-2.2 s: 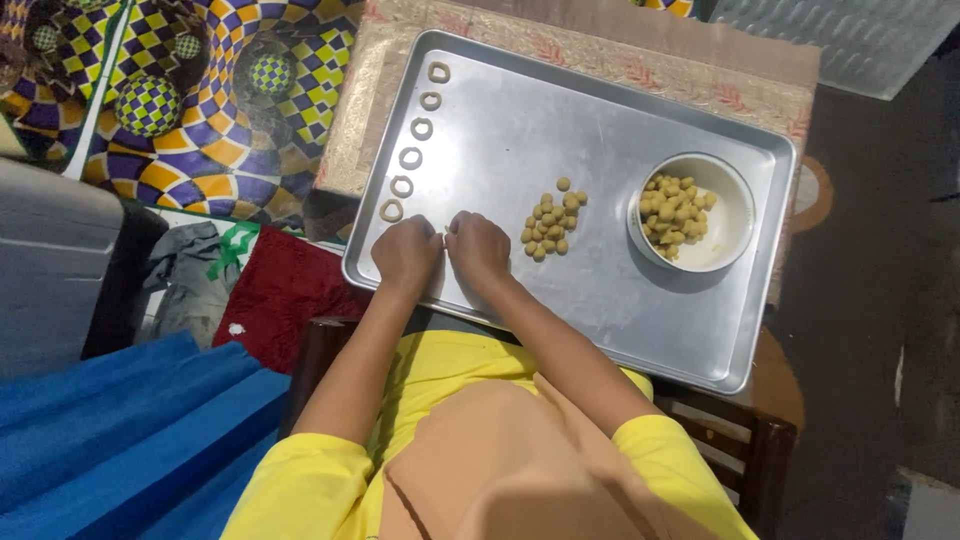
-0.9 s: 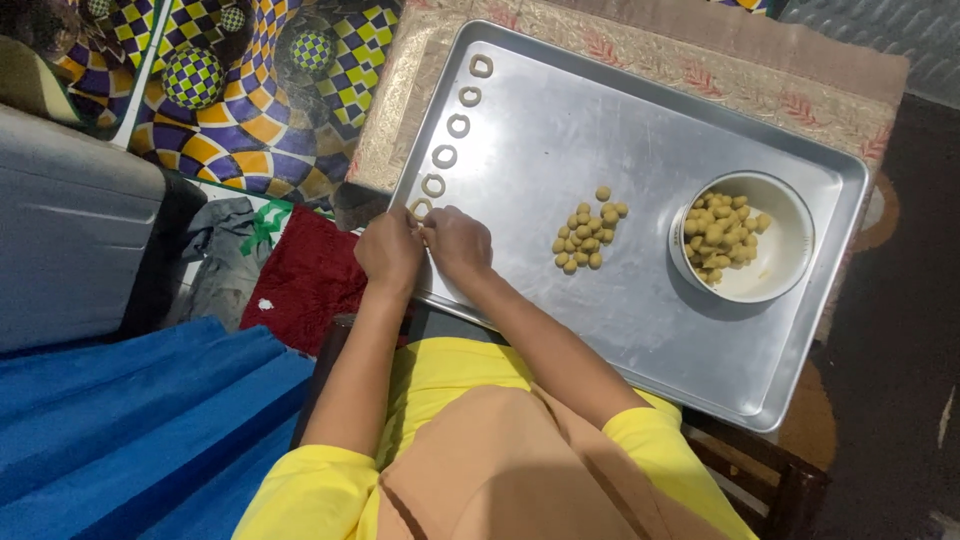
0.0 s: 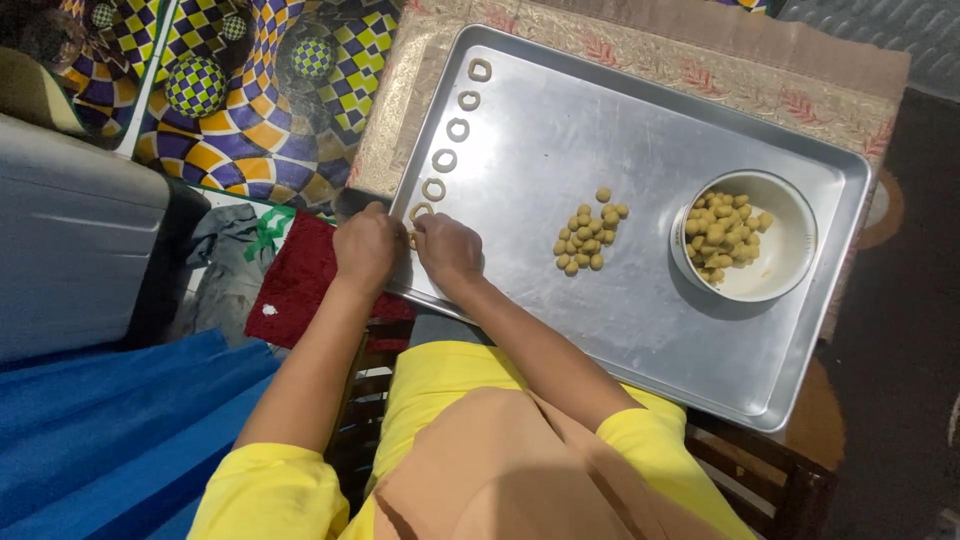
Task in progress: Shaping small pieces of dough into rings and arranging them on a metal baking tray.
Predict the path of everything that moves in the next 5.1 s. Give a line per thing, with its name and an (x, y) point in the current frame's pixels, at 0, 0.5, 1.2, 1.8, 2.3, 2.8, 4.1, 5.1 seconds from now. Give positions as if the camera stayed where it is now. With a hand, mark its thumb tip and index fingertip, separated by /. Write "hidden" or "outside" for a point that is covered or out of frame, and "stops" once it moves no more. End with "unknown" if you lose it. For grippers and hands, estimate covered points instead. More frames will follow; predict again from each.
left hand: (394, 230)/(385, 234) (402, 235)/(388, 234) (410, 238)/(391, 232) (401, 236)/(391, 234) (411, 233)/(398, 233) (468, 222)/(451, 213) (498, 218)/(572, 196) (503, 229)/(585, 218)
right hand: (418, 235)/(418, 229) (417, 233)/(421, 231) (450, 247)/(446, 244) (564, 258)/(562, 257) (564, 265)/(562, 270) (561, 274)/(568, 265) (508, 385)/(536, 291) (523, 356)/(554, 279)

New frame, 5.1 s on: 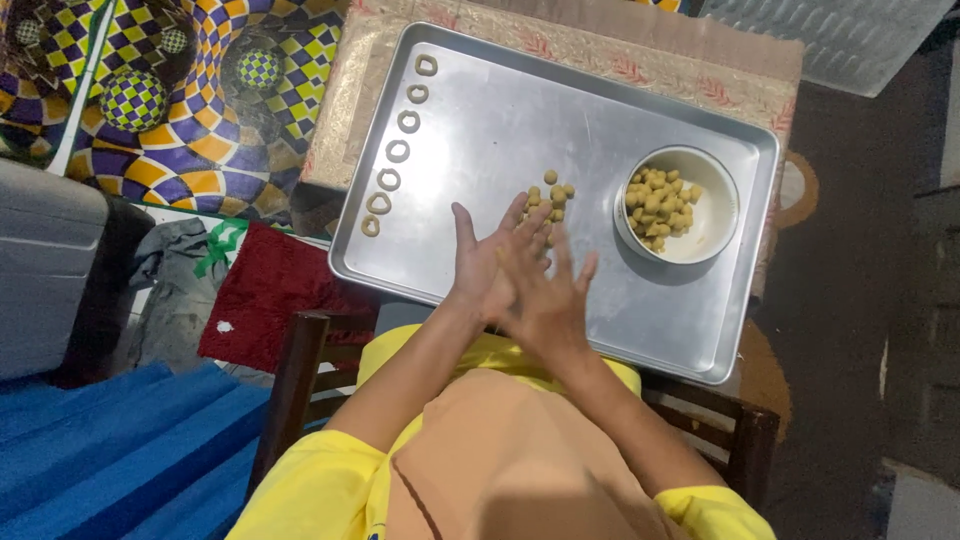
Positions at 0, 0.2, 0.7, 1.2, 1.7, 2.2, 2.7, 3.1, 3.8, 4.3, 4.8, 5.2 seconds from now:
small yellow dough piece: hidden (510, 261) hidden hidden hidden hidden hidden hidden hidden (502, 269) (502, 224) (404, 226)
left hand: (450, 204)/(527, 191) (447, 204)/(526, 192) (454, 204)/(531, 194) (454, 208)/(532, 200) (451, 213)/(529, 207) (454, 210)/(531, 206) (457, 212)/(533, 206) (455, 211)/(532, 206) (449, 212)/(525, 206) (449, 219)/(525, 210) (511, 227)/(506, 219) (408, 220)/(392, 212)
right hand: (477, 320)/(501, 246) (487, 295)/(516, 233) (472, 351)/(488, 265) (482, 351)/(500, 257) (485, 334)/(499, 252) (470, 373)/(476, 280) (486, 339)/(510, 245) (479, 356)/(490, 266) (474, 356)/(482, 265) (501, 282)/(516, 233) (507, 211)/(504, 206) (402, 244)/(407, 224)

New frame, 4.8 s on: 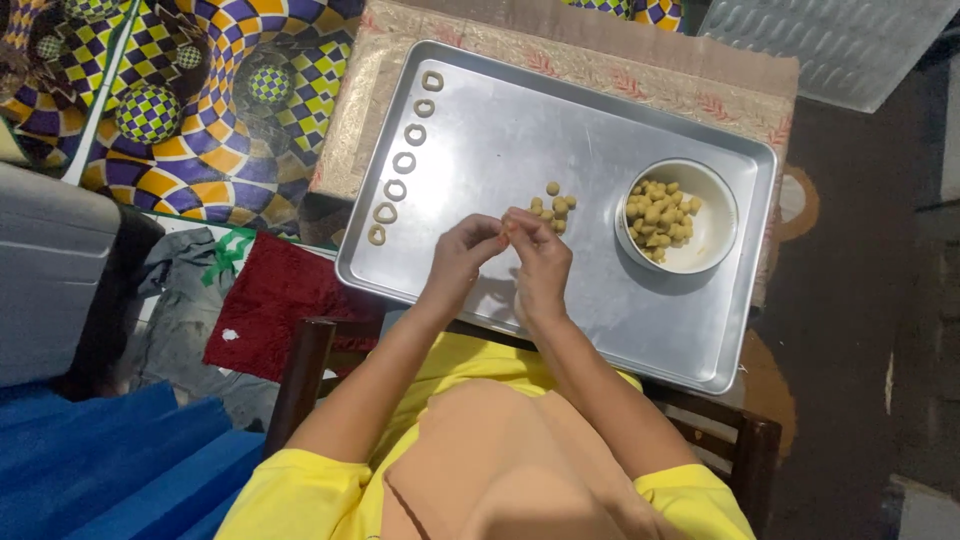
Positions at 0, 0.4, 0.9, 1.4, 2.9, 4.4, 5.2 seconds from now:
small yellow dough piece: (506, 234) (410, 236) (373, 270) stops
left hand: (514, 237)/(510, 230) (414, 229)/(399, 222) (351, 262)/(346, 256) (353, 257)/(353, 257) (362, 239)/(357, 237) (364, 229)/(360, 230) (365, 230)/(364, 230)
right hand: (511, 222)/(508, 217) (408, 254)/(413, 234) (380, 278)/(376, 266) (384, 269)/(392, 267) (383, 241)/(383, 239) (394, 226)/(396, 225) (424, 262)/(422, 256)

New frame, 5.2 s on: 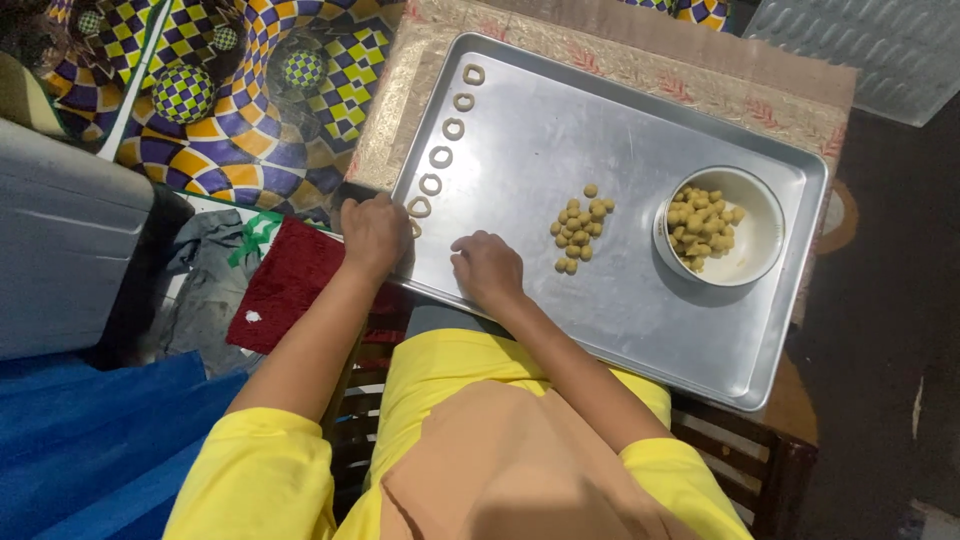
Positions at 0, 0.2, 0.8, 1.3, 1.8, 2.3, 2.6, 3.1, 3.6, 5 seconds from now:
small yellow dough piece: hidden hidden hidden hidden hidden hidden hidden hidden (559, 235) (514, 257)
left hand: (397, 222)/(396, 221) (400, 220)/(395, 221) (395, 221)/(391, 223) (404, 223)/(400, 222) (402, 225)/(397, 223) (394, 217)/(391, 213) (388, 227)/(391, 220) (382, 228)/(384, 227) (465, 200)/(454, 194) (484, 206)/(542, 196)
right hand: (457, 258)/(455, 251) (446, 252)/(439, 242) (422, 251)/(409, 229) (440, 247)/(424, 221) (438, 248)/(424, 230) (455, 261)/(443, 247) (546, 248)/(544, 236) (569, 244)/(564, 227) (555, 235)/(560, 224) (495, 305)/(518, 241)

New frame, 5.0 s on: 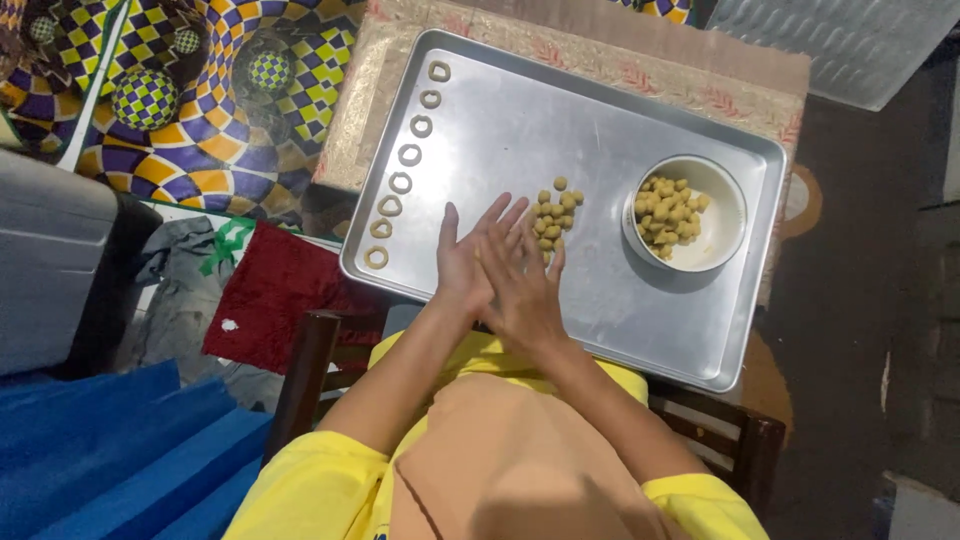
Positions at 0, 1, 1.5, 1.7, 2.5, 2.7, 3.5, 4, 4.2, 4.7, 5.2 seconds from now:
small yellow dough ring: (381, 229) (387, 230) (470, 234) (508, 236) (699, 247) stops
small yellow dough piece: (478, 252) (313, 230) (317, 234) (336, 231) hidden hidden hidden hidden (512, 275) (503, 283) (503, 280)
left hand: (447, 203)/(505, 191) (253, 195)/(294, 166) (261, 195)/(302, 170) (279, 188)/(327, 161) (443, 215)/(512, 197) (448, 210)/(520, 194) (446, 220)/(520, 208) (448, 220)/(526, 208) (450, 222)/(527, 214) stops
right hand: (460, 300)/(481, 237) (397, 244)/(396, 242) (496, 265)/(500, 270) (665, 233)/(663, 232) (469, 354)/(488, 269) (468, 370)/(481, 277) (469, 342)/(487, 265) (476, 355)/(495, 272) (508, 305)/(525, 237) (480, 333)/(505, 254) (474, 369)/(481, 284)

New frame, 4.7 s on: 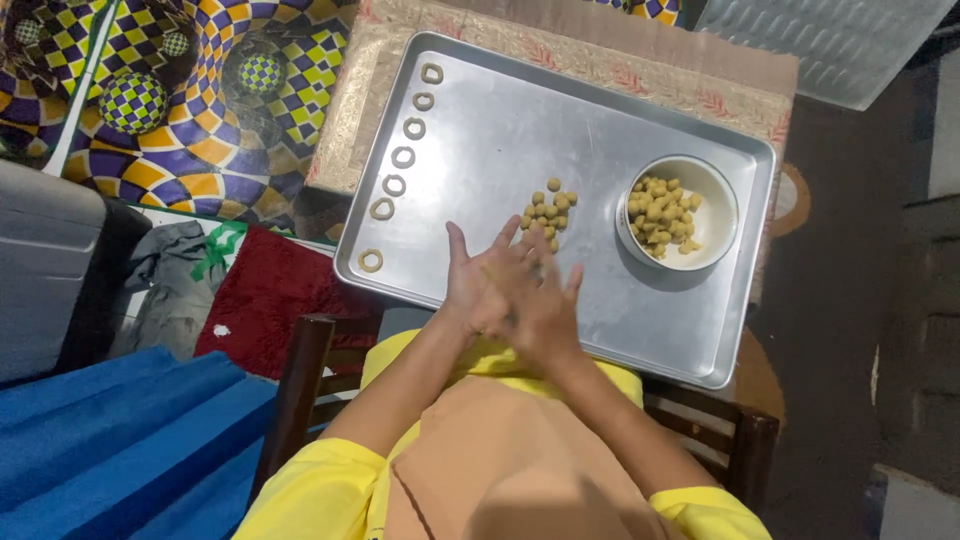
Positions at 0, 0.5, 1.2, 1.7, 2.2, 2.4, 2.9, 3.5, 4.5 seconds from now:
small yellow dough piece: (497, 282) (497, 279) (497, 276) (490, 270) (494, 261) (496, 257) (500, 248) (441, 246) (413, 231)
left hand: (441, 224)/(517, 214) (449, 223)/(522, 214) (446, 224)/(521, 215) (442, 226)/(515, 214) (443, 223)/(517, 210) (438, 218)/(512, 206) (483, 210)/(537, 217) (439, 227)/(426, 225) (403, 225)/(402, 224)
right hand: (474, 332)/(498, 253) (468, 369)/(475, 283) (482, 338)/(496, 252) (476, 334)/(491, 251) (468, 328)/(486, 251) (469, 354)/(473, 268) (501, 247)/(505, 245) (439, 257)/(444, 248) (417, 226)/(418, 220)

